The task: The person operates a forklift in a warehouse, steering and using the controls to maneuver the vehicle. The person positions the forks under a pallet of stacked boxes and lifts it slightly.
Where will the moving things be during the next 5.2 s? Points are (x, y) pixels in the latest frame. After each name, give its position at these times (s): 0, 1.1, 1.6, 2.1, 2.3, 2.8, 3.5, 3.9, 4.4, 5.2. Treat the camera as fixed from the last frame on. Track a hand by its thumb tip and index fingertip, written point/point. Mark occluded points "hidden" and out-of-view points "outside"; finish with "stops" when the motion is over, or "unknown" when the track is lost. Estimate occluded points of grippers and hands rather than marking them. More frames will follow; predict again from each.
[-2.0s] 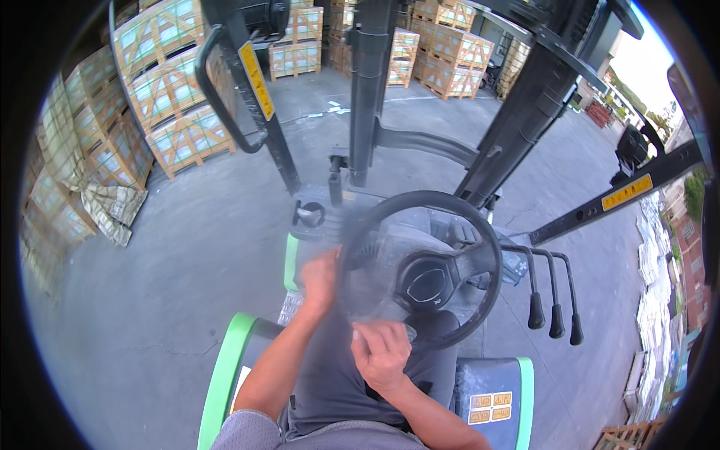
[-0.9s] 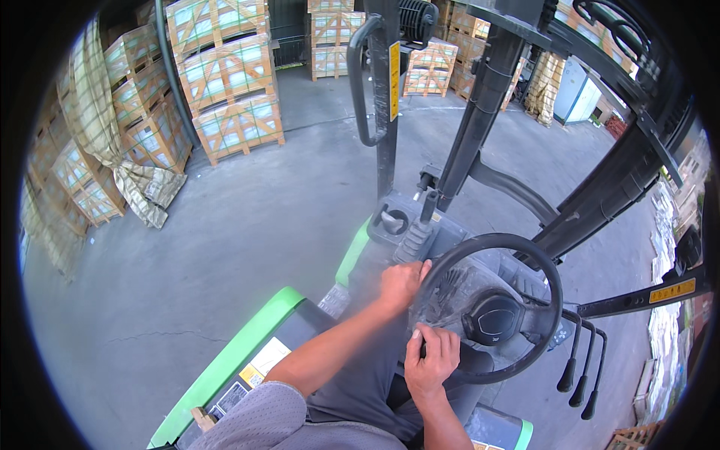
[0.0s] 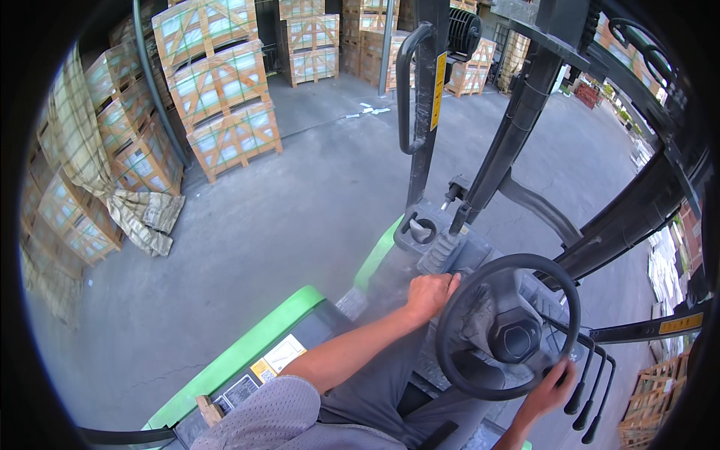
black steering wheel: (510, 328) (507, 324) (508, 319) (508, 319) (508, 319) (508, 319) (508, 323) (513, 340) (519, 340) (517, 321)
black lift control lever: (575, 398) (575, 398) (579, 414) (599, 402) (579, 405) (583, 398) (605, 386) stops
left hand: (460, 276)/(446, 288) (446, 269)/(437, 279) (443, 268)/(430, 284) (449, 269)/(442, 277) (435, 262)/(430, 266) (443, 258)/(434, 267) (445, 267)/(431, 284) (451, 286)/(435, 301) (458, 288)/(444, 299) (451, 244)/(443, 260)
right hand: (560, 362)/(561, 358) (572, 352)/(575, 347) (570, 403)/(579, 400) (593, 402)/(604, 392) (573, 408)/(585, 397) (579, 396)/(591, 385) (501, 406)/(519, 394) (514, 418)/(526, 414) (589, 368)/(593, 364) (545, 240)/(554, 238)

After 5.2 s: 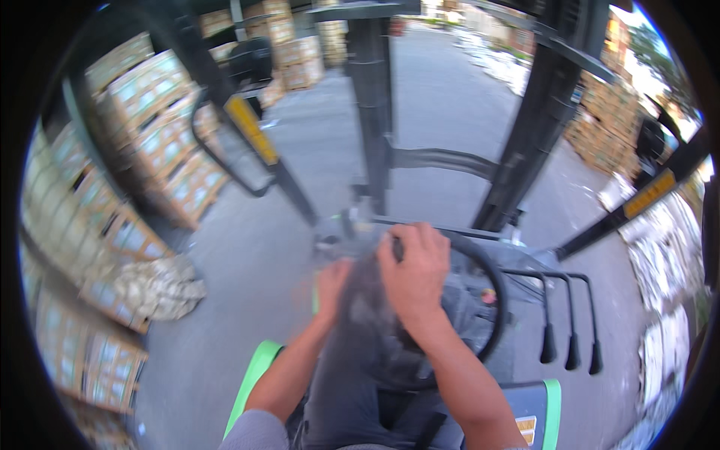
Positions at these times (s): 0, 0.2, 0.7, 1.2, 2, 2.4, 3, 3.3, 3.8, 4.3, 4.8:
black steering wheel: (428, 309) (444, 298) (454, 290) (457, 288) (486, 249) (499, 237) (505, 218) (506, 211) (510, 204) (512, 196) (512, 188)
left hand: (347, 260)/(351, 273) (365, 253)/(365, 264) (372, 250)/(375, 261) (378, 244)/(382, 253) (419, 222)/(419, 233) (442, 220)/(442, 229) (463, 208)/(461, 216) (468, 205)/(464, 212) (479, 201)/(475, 208) (487, 197)/(483, 205) (490, 193)/(486, 200)
right hand: (392, 241)/(398, 237) (365, 265)/(371, 262) (498, 331)/(502, 326) (382, 288)/(386, 286) (521, 281)/(525, 278) (535, 263)/(536, 260) (545, 235)/(545, 232) (550, 226)/(551, 224) (555, 214)/(556, 211) (556, 205)/(554, 202) (556, 197)/(554, 194)

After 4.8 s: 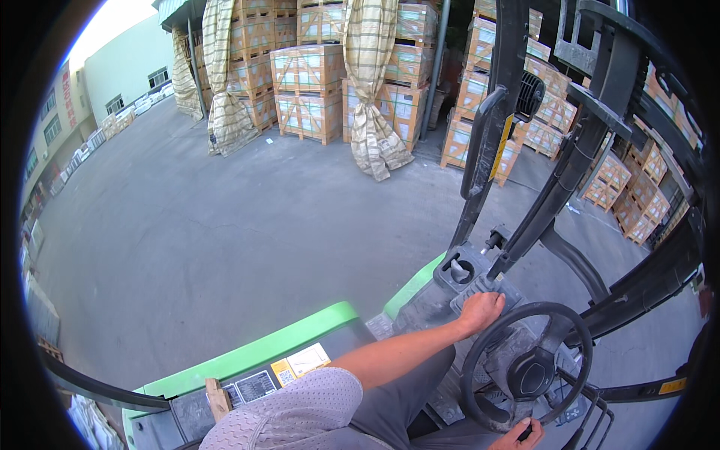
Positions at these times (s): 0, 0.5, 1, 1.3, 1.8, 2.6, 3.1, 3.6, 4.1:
black steering wheel: (528, 368) (519, 368) (523, 374) (525, 383) (547, 401) (548, 397) (542, 396) (539, 397) (551, 399)
left hand: (503, 295)/(496, 306) (489, 297)/(480, 305) (488, 303)/(475, 312) (486, 310)/(475, 319) (476, 343)/(471, 348) (474, 342)/(469, 348) (473, 345)/(467, 354) (476, 344)/(470, 354) (477, 347)/(473, 354)
right hand: (527, 417)/(532, 418) (513, 419)/(520, 418) (513, 425)/(521, 425) (504, 434)/(514, 433) (508, 365)/(515, 365) (522, 356)/(527, 356) (486, 436)/(493, 437) (594, 396)/(590, 398) (488, 389)/(495, 390)

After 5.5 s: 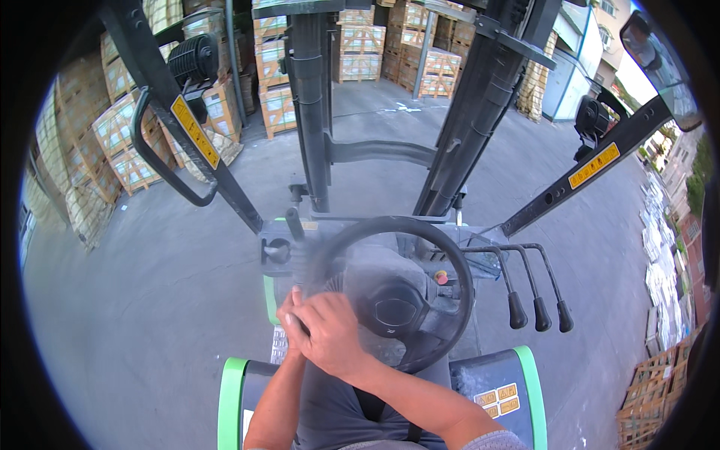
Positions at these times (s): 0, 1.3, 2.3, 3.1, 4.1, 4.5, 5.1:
black steering wheel: (390, 298) (402, 303) (394, 302) (390, 302) (390, 308) (390, 316) (388, 325)
left hand: (297, 289)/(305, 302) (304, 296)/(313, 310) (304, 266)/(303, 276) (293, 261)/(301, 272) (295, 274)/(295, 284) (295, 283)/(298, 293) (287, 293)/(295, 301)
right hand: (292, 318)/(298, 314) (436, 224)/(439, 228) (462, 260)/(465, 260) (385, 231)/(389, 236) (340, 384)/(347, 381) (343, 394)/(351, 391) (322, 397)/(330, 395)

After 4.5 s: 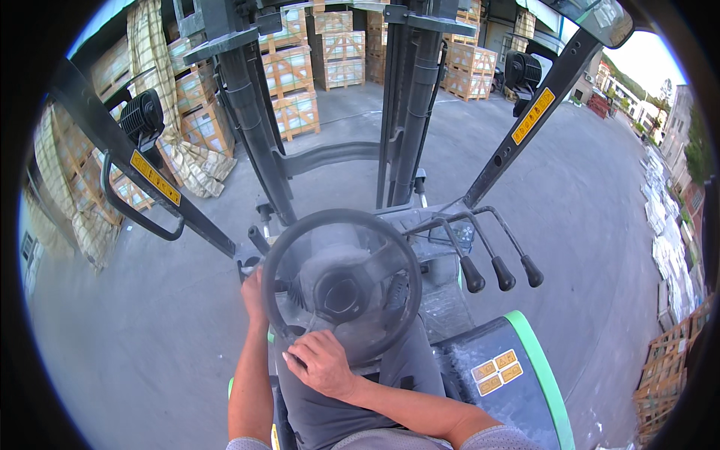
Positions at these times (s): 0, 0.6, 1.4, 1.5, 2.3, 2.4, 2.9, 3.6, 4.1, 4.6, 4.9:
black steering wheel: (340, 288) (337, 296) (339, 296) (338, 296) (355, 292) (357, 292) (377, 284) stops
black lift control lever: (471, 273) (471, 273) (471, 273) (471, 273) (471, 273) (471, 273) (471, 273) (491, 286) (496, 251) stops
black tilt control lever: (503, 273) (503, 273) (503, 273) (503, 273) (503, 273) (503, 273) (503, 273) (503, 273) (503, 273) (517, 228) (512, 194)
left hand: (259, 267)/(266, 278) (252, 276)/(263, 285) (250, 278)/(259, 285) (251, 278)/(260, 285) (264, 276)/(271, 286) (264, 275)/(273, 286) (266, 277)/(273, 284) (268, 275)/(275, 285) (270, 275)/(278, 284) (272, 275)/(280, 286) (274, 275)/(280, 290)
right hand: (289, 355)/(293, 351) (267, 356)/(274, 353) (344, 219)/(350, 218) (352, 222)/(358, 222) (305, 361)/(310, 358) (286, 352)/(293, 349) (334, 319)/(337, 301) (482, 294)/(490, 280) (503, 293)/(514, 275) (518, 229)/(519, 225) (512, 190)/(513, 191)

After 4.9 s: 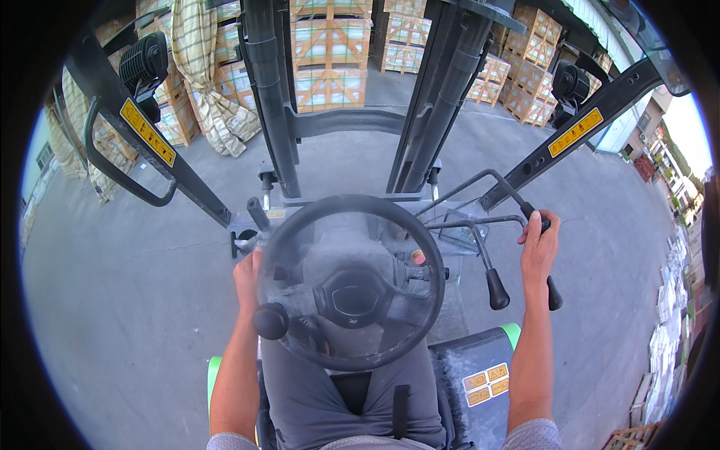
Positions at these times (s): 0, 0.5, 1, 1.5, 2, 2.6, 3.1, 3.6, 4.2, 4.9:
black lift control lever: (496, 289) (496, 289) (496, 289) (501, 289) (491, 318) (489, 320) (491, 319) (494, 310) (507, 293) (506, 291)
black tilt control lever: (536, 218) (538, 224) (534, 278) (528, 292) stops
left hand: (256, 247)/(261, 263) (260, 247)/(265, 263) (262, 248)/(266, 262) (260, 247)/(268, 260) (260, 246)/(266, 259) (261, 248)/(264, 257) (264, 247)/(267, 254) (263, 246)/(265, 254) (261, 263)/(267, 265) (264, 248)/(267, 259)
right hand: (536, 214)/(537, 215) (539, 218)/(539, 219) (532, 275)/(538, 271) (492, 292)/(503, 277) (482, 320)/(494, 308) (480, 321)/(492, 309) (480, 320)/(493, 308) (482, 313)/(496, 300) (487, 291)/(502, 275) (300, 354)/(310, 320)

